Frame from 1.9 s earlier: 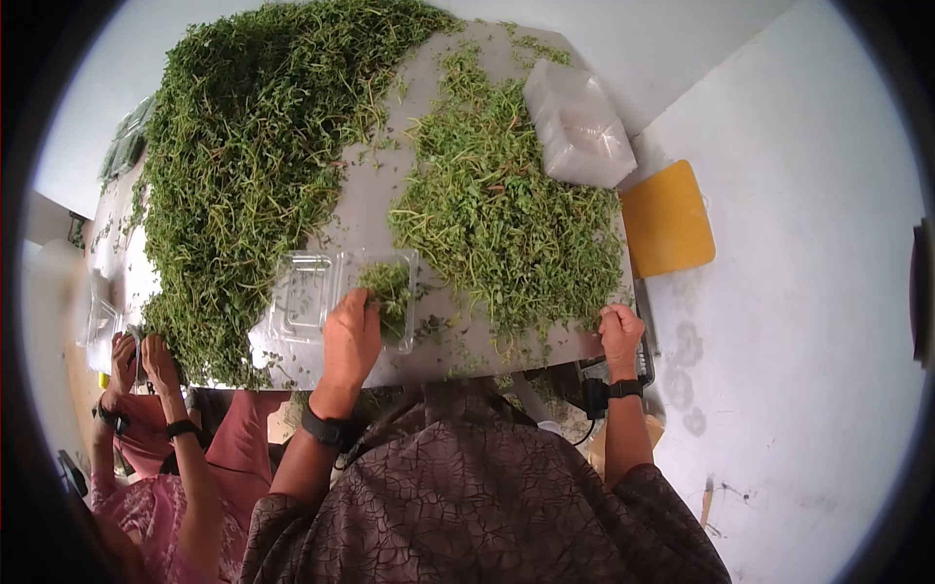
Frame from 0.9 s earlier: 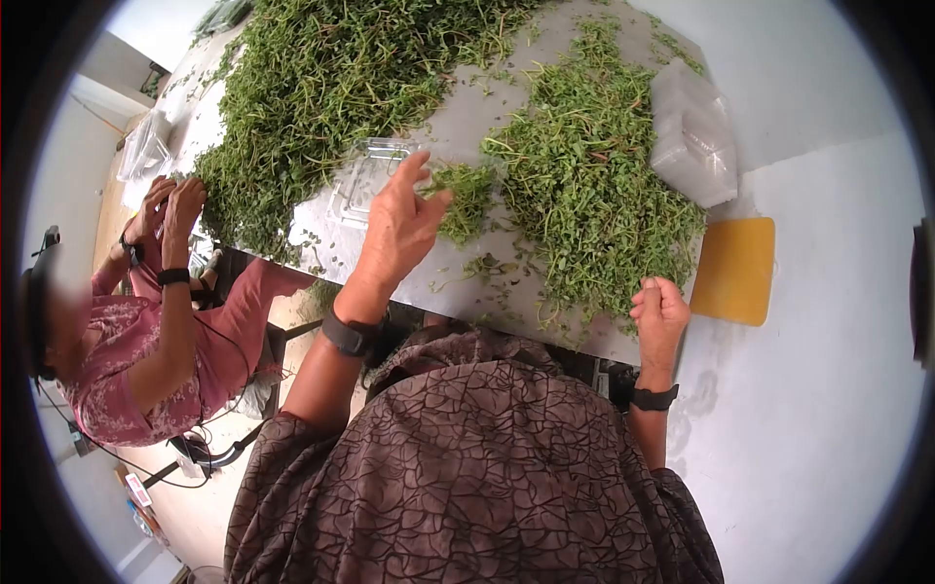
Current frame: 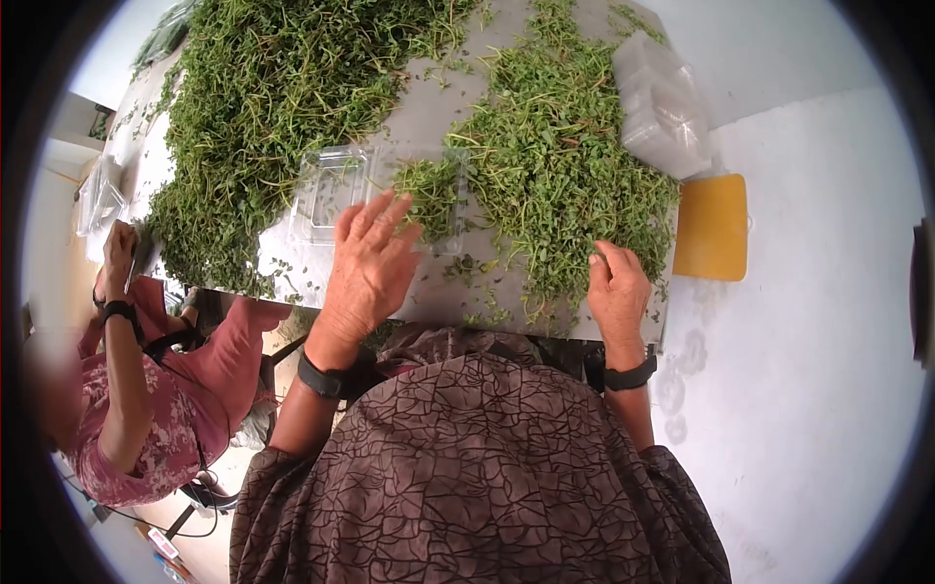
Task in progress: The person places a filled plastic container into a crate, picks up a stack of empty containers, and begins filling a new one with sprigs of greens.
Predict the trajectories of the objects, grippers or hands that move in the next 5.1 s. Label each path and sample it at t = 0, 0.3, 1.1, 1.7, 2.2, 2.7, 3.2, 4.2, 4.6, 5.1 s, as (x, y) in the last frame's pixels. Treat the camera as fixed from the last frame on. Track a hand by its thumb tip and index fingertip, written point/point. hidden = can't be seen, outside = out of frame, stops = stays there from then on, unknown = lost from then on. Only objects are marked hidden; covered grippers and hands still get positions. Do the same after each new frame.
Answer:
bunch of green sprigs with reddish stem: hidden hidden (514, 271) (452, 274) (459, 261) (463, 269) (472, 271) (469, 269) (478, 264) (552, 243)
left hand: (409, 258)/(416, 228) (443, 308)/(455, 294) (509, 256)/(518, 266) (442, 265)/(458, 261) (452, 247)/(469, 248) (459, 260)/(472, 261) (472, 260)/(483, 263) (472, 253)/(481, 267) (488, 238)/(499, 252) (564, 232)/(568, 241)
right hand: (595, 261)/(600, 246) (528, 243)/(543, 239) (523, 285)/(538, 290) (563, 202)/(572, 210) (590, 217)/(597, 216) (565, 216)/(578, 227) (572, 226)/(581, 232) (634, 210)/(633, 214) (671, 214)/(665, 208) (568, 254)/(561, 257)

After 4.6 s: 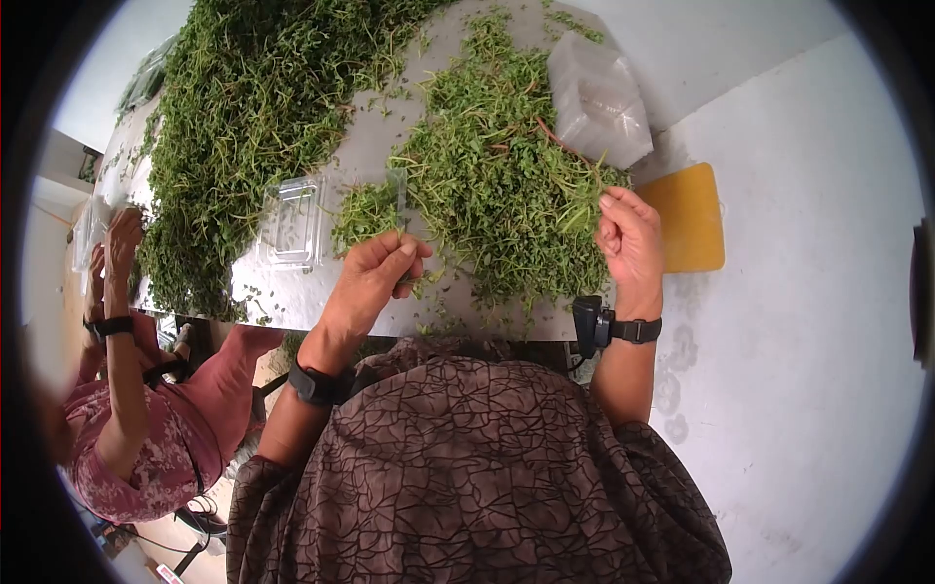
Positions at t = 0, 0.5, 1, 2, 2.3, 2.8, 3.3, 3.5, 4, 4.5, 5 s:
bunch of green sprigs with reddish stem: (408, 269) (475, 241) (434, 242) (435, 249) (422, 273) (432, 291) (370, 269) (372, 264) (334, 225) (344, 207) (336, 211)
left hand: (414, 243)/(428, 256) (480, 227)/(494, 238) (425, 214)/(445, 231) (440, 268)/(423, 284) (427, 290)/(415, 300) (429, 295)/(422, 303) (355, 225)/(391, 250) (380, 260)/(387, 268) (336, 183)/(343, 206) (321, 179)/(340, 200) (303, 222)/(316, 203)
right hand: (601, 198)/(594, 193) (491, 249)/(486, 254) (462, 263)/(462, 251) (461, 241)/(434, 210) (447, 270)/(416, 243) (442, 285)/(441, 289) (388, 236)/(378, 246) (379, 239)/(374, 248) (455, 241)/(446, 249) (466, 263)/(456, 268) (462, 261)/(455, 265)

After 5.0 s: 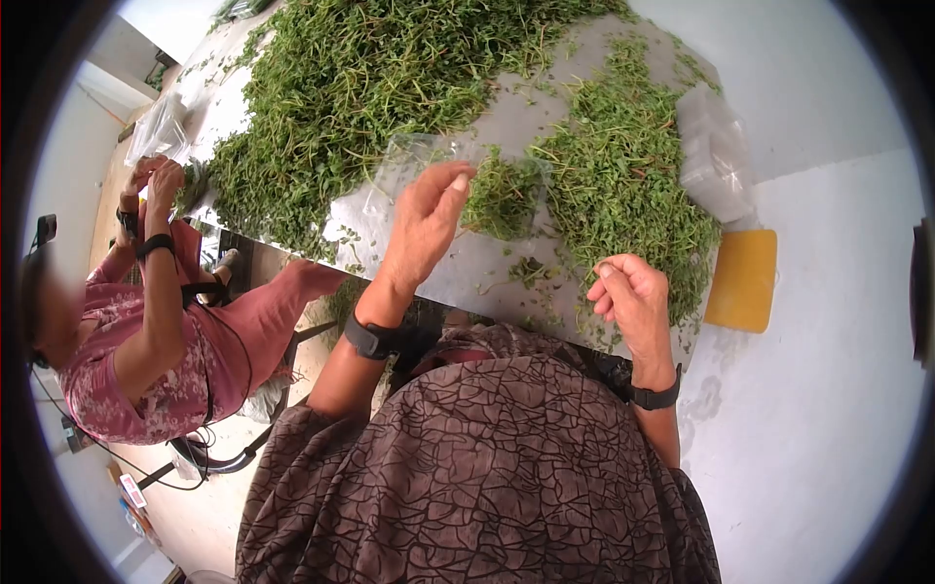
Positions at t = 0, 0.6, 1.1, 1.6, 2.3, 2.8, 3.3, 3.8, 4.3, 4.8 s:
bunch of leafy green sprigs: hidden hidden hidden hidden hidden (700, 233) (711, 242) (637, 274) (589, 264) (622, 245)
left hand: (464, 182)/(470, 167) (497, 231)/(490, 195) (479, 205)/(474, 178) (501, 199)/(499, 168) (489, 244)/(503, 217) (477, 235)/(490, 217) (517, 235)/(536, 204) (652, 269)/(650, 244) (595, 252)/(604, 259) (635, 240)/(635, 249)
right hand: (604, 267)/(593, 269) (589, 266)/(580, 270) (581, 280)/(574, 282) (620, 295)/(614, 297) (711, 263)/(725, 252) (687, 234)/(701, 219) (715, 235)/(713, 222) (651, 264)/(647, 242) (679, 250)/(684, 245) (723, 243)/(717, 238)

